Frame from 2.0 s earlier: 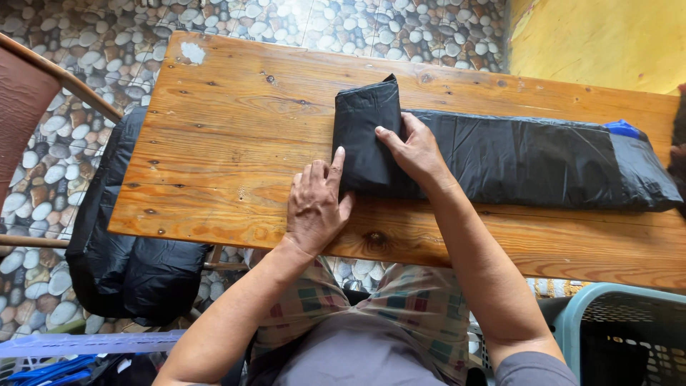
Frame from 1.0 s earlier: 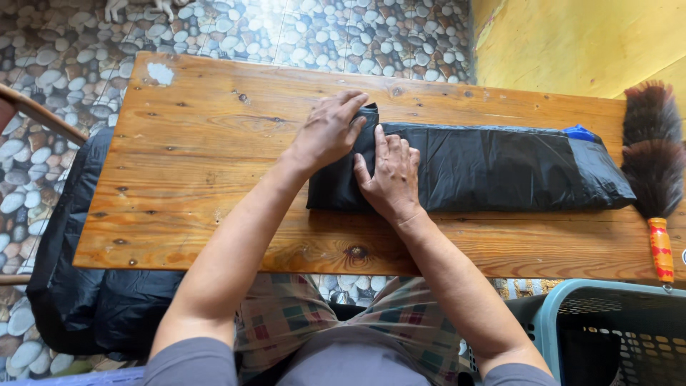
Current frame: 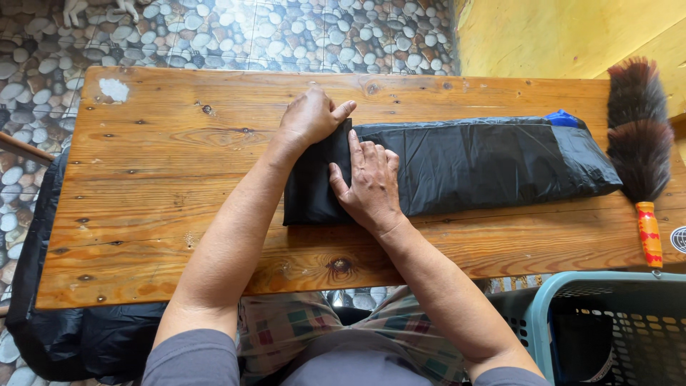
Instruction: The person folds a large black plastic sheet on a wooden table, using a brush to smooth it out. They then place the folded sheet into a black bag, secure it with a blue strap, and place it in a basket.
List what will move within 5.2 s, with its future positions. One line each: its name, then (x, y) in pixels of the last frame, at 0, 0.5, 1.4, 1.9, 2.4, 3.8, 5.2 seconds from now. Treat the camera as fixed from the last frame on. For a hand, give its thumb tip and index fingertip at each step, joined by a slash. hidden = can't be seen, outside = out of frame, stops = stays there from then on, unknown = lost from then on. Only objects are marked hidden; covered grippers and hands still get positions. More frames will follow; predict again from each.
black plastic sheet with blue trim: (447, 167) (445, 167) (447, 168) (439, 168) (433, 169) (430, 167) (444, 165)
left hand: (355, 106)/(335, 126) (349, 109)/(341, 100) (320, 119)/(313, 120) (319, 114)/(312, 119) (314, 113)/(302, 126) (323, 120)/(310, 130) (315, 181)/(281, 170)
right hand: (331, 167)/(351, 131) (333, 167)/(350, 141) (327, 127)/(331, 103) (324, 130)/(333, 116) (322, 129)/(322, 100) (316, 179)/(327, 134) (334, 195)/(336, 157)

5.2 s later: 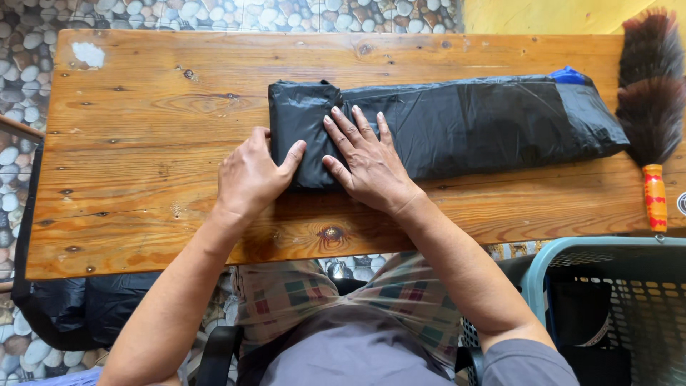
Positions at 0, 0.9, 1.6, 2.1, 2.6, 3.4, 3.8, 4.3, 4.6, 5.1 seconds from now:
black plastic sheet with blue trim: (439, 129) (429, 124) (456, 120) (458, 126) (459, 116) (443, 118) (440, 123) (425, 128) stops
left hand: (304, 148)/(269, 138) (312, 165)/(262, 116) (340, 180)/(333, 120) (333, 169)/(353, 128) (402, 145)/(390, 108) (436, 137)/(407, 90) (426, 146)/(402, 95) (425, 133)/(381, 112) (422, 127)/(421, 84) (419, 129)/(409, 90)
right hand: (323, 163)/(325, 122) (319, 154)/(321, 112) (366, 149)/(365, 116) (369, 151)/(379, 117) (397, 145)/(393, 114) (473, 106)/(482, 83) (485, 101)/(481, 87) (486, 120)/(490, 96) stops

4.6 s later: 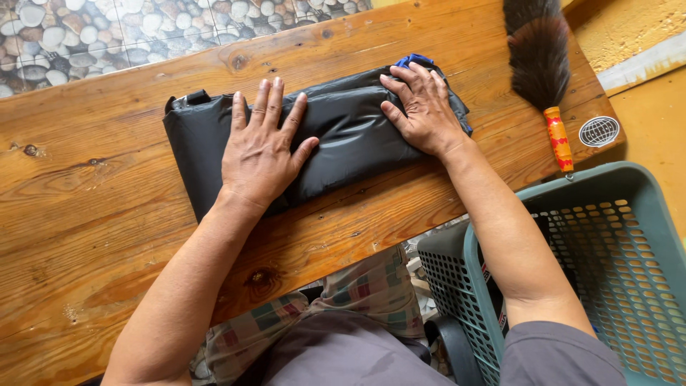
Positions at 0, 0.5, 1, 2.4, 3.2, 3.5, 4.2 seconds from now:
black plastic sheet with blue trim: (319, 134) (321, 132) (320, 136) (314, 138) (319, 134) (322, 133) (289, 135)
left hand: (317, 140)/(303, 93) (317, 140)/(296, 99) stops
right hand: (385, 108)/(382, 80) (387, 105)/(384, 78) (329, 123)/(322, 88) (513, 66)/(495, 56) (406, 150)/(409, 162) (386, 145)/(395, 152) (360, 159)/(359, 123)

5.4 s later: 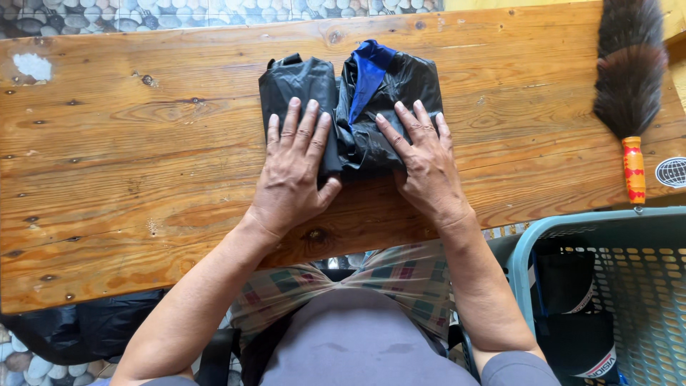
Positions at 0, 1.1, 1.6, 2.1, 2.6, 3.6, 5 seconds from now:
black plastic sheet with blue trim: (349, 112) (347, 113) (344, 114) (345, 116) (346, 114) (344, 109) (300, 118)
left hand: (335, 183)/(328, 115) (353, 182)/(346, 126) (356, 179)/(342, 126) (350, 181)/(345, 130) (355, 178)/(340, 122) (355, 182)/(336, 124) (294, 130)/(276, 93)
right hand: (393, 167)/(377, 119) (369, 137)/(356, 96) (347, 143)/(337, 109) (342, 100)/(341, 63) (340, 108)/(334, 74) (426, 127)/(424, 106) (297, 139)/(283, 101)

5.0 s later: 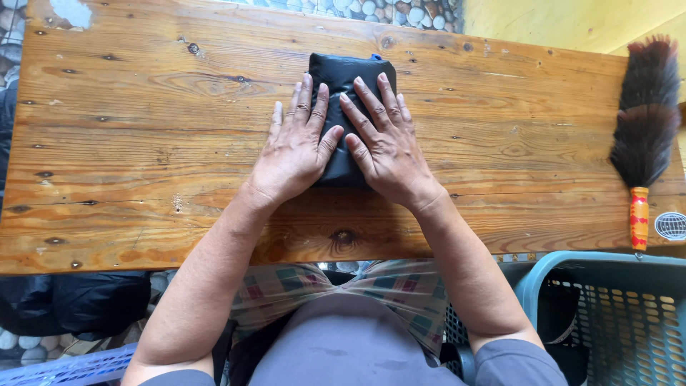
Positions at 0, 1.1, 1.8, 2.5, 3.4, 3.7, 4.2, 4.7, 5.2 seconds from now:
black plastic sheet with blue trim: (352, 118) (373, 119) (384, 94) (388, 116) (392, 135) (387, 137) (388, 132) (361, 174) (371, 148)
left hand: (343, 129)/(328, 88) (358, 128)/(353, 75) (353, 115)/(334, 93) (361, 154)/(333, 105) (372, 174)/(344, 121) (372, 172)/(344, 122) (370, 166)/(341, 120) (373, 164)/(349, 131) (378, 108)/(356, 76)
right hand: (347, 139)/(340, 98) (388, 108)/(403, 93) (392, 120)/(430, 85) (411, 153)/(455, 103) (408, 163)/(440, 96) (407, 154)/(421, 108) (407, 146)/(440, 98) (391, 133)/(398, 78) (359, 80)/(371, 102)

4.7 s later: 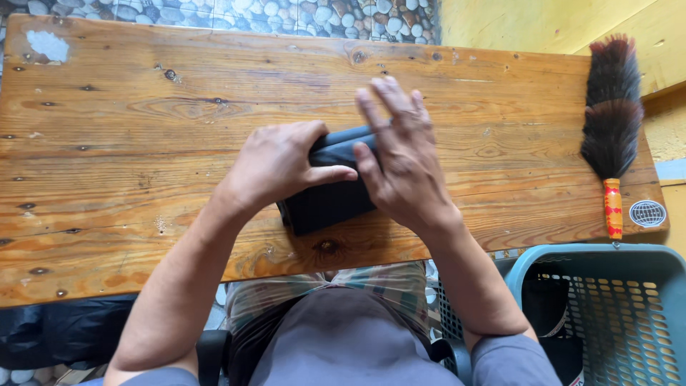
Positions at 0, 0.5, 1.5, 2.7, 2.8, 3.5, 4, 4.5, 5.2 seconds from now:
black plastic sheet with blue trim: (334, 184) (346, 159) (339, 142) (328, 99) (328, 97) (349, 125) (390, 90) (383, 89) (365, 96)
left hand: (347, 174)/(322, 144) (348, 121)/(327, 91) (318, 98)/(286, 70) (281, 65)/(287, 64) (278, 63)/(288, 66) (337, 116)/(318, 95) (361, 139)/(337, 112) (353, 133)/(338, 112) (368, 146)/(352, 126)
right hand: (357, 144)/(359, 93) (329, 95)/(344, 115) (355, 88)/(366, 104) (381, 64)/(364, 73) (379, 64)/(367, 72) (336, 118)/(355, 84) (444, 63)/(427, 61) (436, 65)/(423, 61) (419, 72)/(406, 70)

